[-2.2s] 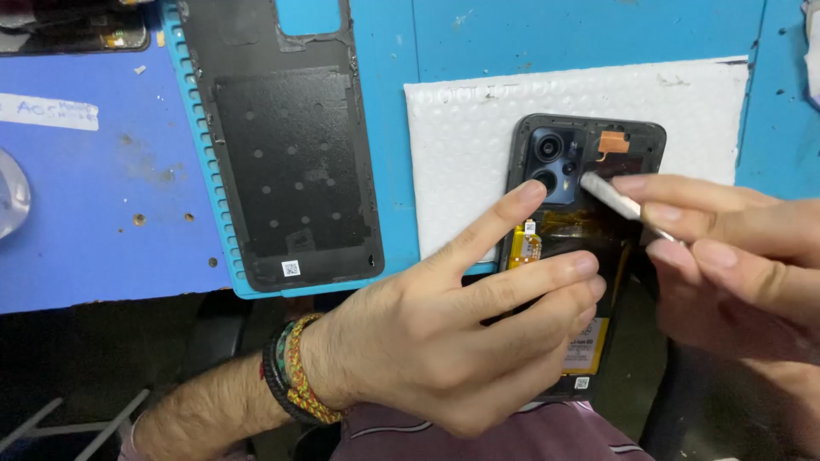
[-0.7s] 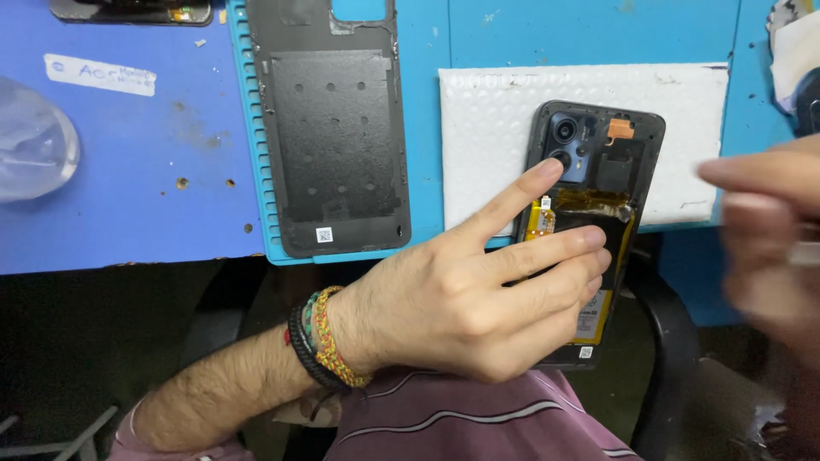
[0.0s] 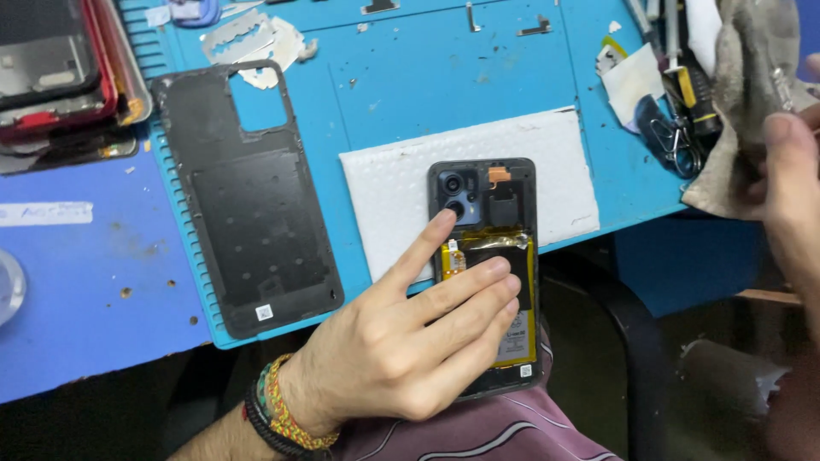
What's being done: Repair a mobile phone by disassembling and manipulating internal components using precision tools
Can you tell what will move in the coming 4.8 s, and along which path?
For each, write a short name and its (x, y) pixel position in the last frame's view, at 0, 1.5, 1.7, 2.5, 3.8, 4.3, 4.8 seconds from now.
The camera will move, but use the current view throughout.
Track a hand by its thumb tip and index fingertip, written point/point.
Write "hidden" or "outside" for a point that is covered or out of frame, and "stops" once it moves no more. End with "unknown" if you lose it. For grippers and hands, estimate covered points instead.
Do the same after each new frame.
opened smartphone with exposed battery: (488, 274) (507, 278) (503, 276) (500, 283) (482, 263) (479, 259) (474, 254)
flat metal pry tool: (784, 92) (676, 97) (676, 97) (676, 97) (676, 97) (676, 97) hidden
black curved tweezers: hidden hidden hidden hidden hidden (652, 166) (529, 211)
left hand: (508, 323)/(507, 315) (528, 332)/(534, 315) (525, 330)/(530, 316) (522, 342)/(531, 326) (502, 308)/(499, 311) (500, 298)/(495, 306) (472, 308)/(488, 301)

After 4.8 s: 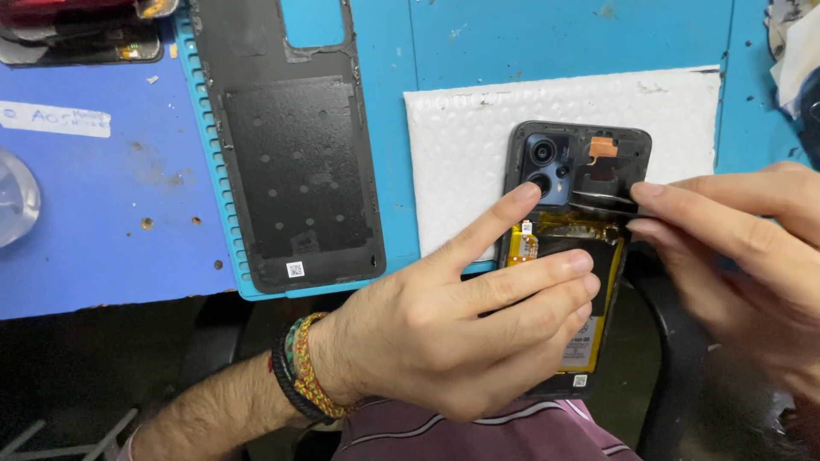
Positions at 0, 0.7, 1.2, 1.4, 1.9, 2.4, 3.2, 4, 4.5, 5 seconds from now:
black curved tweezers: (628, 207) (630, 223) (625, 211) (633, 209) (627, 215) (661, 209) (633, 210) (676, 206) (648, 207) (618, 210)
left hand: (559, 327)/(570, 314) (562, 331)/(572, 319) (562, 330)/(573, 318) (560, 329)/(568, 319) (558, 334)/(572, 318) (560, 331)/(572, 317) (562, 330)/(571, 316) (559, 331)/(578, 312) (560, 322)/(574, 310) (577, 325)/(596, 302)
right hand: (640, 227)/(647, 190) (630, 218)/(624, 205) (637, 222)/(637, 195) (645, 229)/(651, 189) (634, 243)/(636, 201) (637, 210)/(629, 189) (638, 225)/(654, 196) (626, 202)/(622, 194) (641, 221)/(650, 186) (623, 223)/(631, 192)

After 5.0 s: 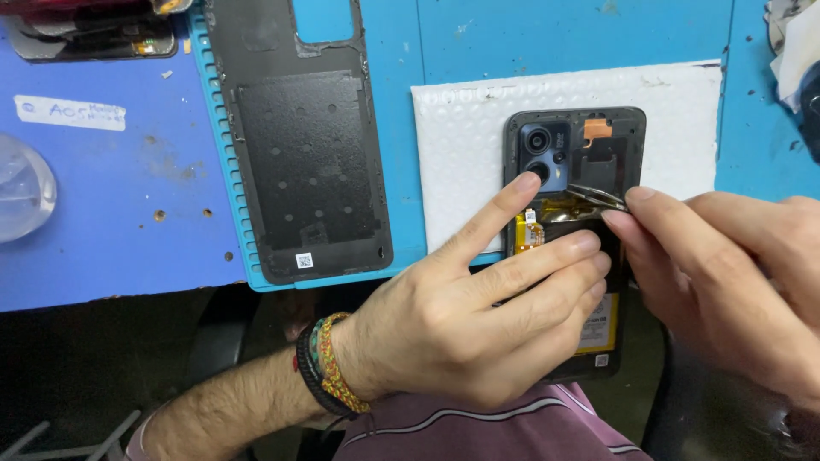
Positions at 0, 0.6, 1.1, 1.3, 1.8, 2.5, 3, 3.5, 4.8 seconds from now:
opened smartphone with exposed battery: (569, 243) (568, 226) stops
black curved tweezers: (618, 204) (600, 193) (616, 191) (627, 192) (627, 191) (610, 191) (604, 189) (611, 182) hidden
left hand: (577, 314)/(597, 293) (579, 305)/(599, 275) (581, 303)/(606, 271) (584, 296)/(606, 271) (589, 301)/(611, 267) (579, 302)/(610, 266) (579, 301)/(608, 265) (584, 300)/(609, 265) (595, 291)/(603, 277)
right hand: (622, 217)/(631, 186) (621, 236)/(621, 186) (634, 200)/(649, 185) (651, 212)/(660, 185) (638, 194)/(655, 190) (619, 197)/(639, 183) (619, 194)/(625, 179) (631, 206)/(635, 185) (716, 325)/(746, 181)

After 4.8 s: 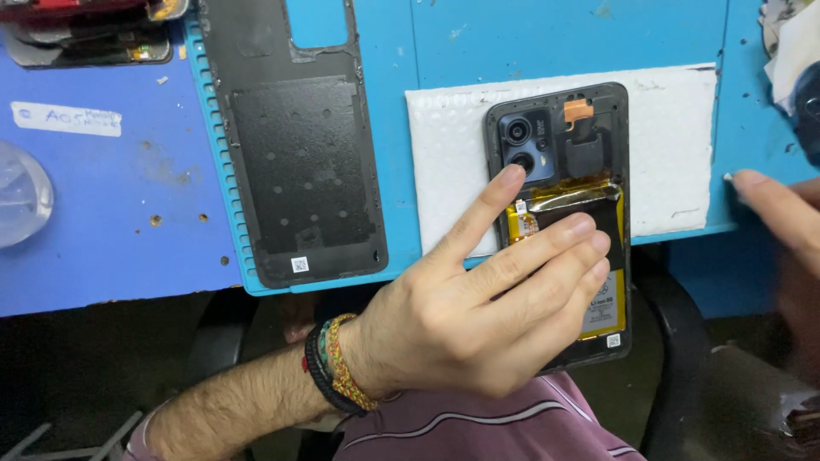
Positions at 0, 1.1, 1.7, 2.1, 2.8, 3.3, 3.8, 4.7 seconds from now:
opened smartphone with exposed battery: (560, 227) (560, 258) (555, 271) (552, 269) (555, 268) (555, 278) (554, 278) (671, 219)
black curved tweezers: hidden (664, 167) (669, 162) (673, 159) (778, 125) (728, 147) (779, 139) outside
left hand: (588, 293)/(597, 278) (609, 337)/(643, 299) (581, 307)/(575, 303) (580, 310)/(574, 303) (591, 316)/(575, 302) (584, 323)/(574, 312) (586, 326)/(567, 314) (710, 171)/(766, 112)
right hand: (714, 325)/(743, 181) (680, 175)/(655, 141) unknown

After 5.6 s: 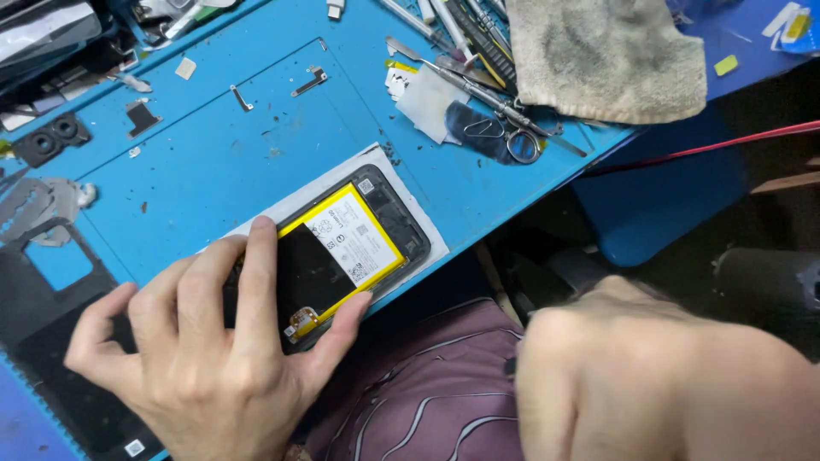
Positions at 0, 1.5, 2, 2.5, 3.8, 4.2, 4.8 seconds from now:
opened smartphone with exposed battery: (305, 266) (272, 302) (271, 292) (266, 287) (255, 291) (251, 290) (266, 276)
stained beige cloth: (606, 58) hidden hidden (432, 101) stops
left hand: (362, 290)/(254, 226) (360, 329)/(226, 257) (350, 324)/(227, 248) (342, 317)/(247, 252) (325, 324)/(250, 262) (321, 315)/(244, 258) (338, 295)/(259, 246)

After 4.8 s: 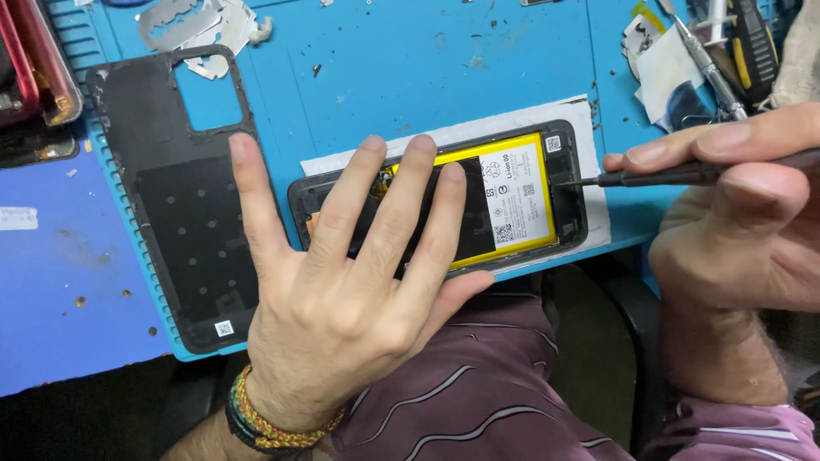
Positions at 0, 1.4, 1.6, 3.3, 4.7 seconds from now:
opened smartphone with exposed battery: (439, 209) (441, 207) (418, 210) (409, 195) (420, 243)
black precision screwdriver: (692, 174) (686, 161) (682, 169) (656, 143) hidden
left hand: (508, 257)/(451, 173) (611, 225)/(672, 143) (618, 205)/(623, 187) (516, 154)/(537, 221) (115, 201)/(132, 235)
right hand: (786, 179)/(716, 148) (745, 130)/(687, 123) (763, 176)/(703, 146) (759, 113)/(685, 85) unknown

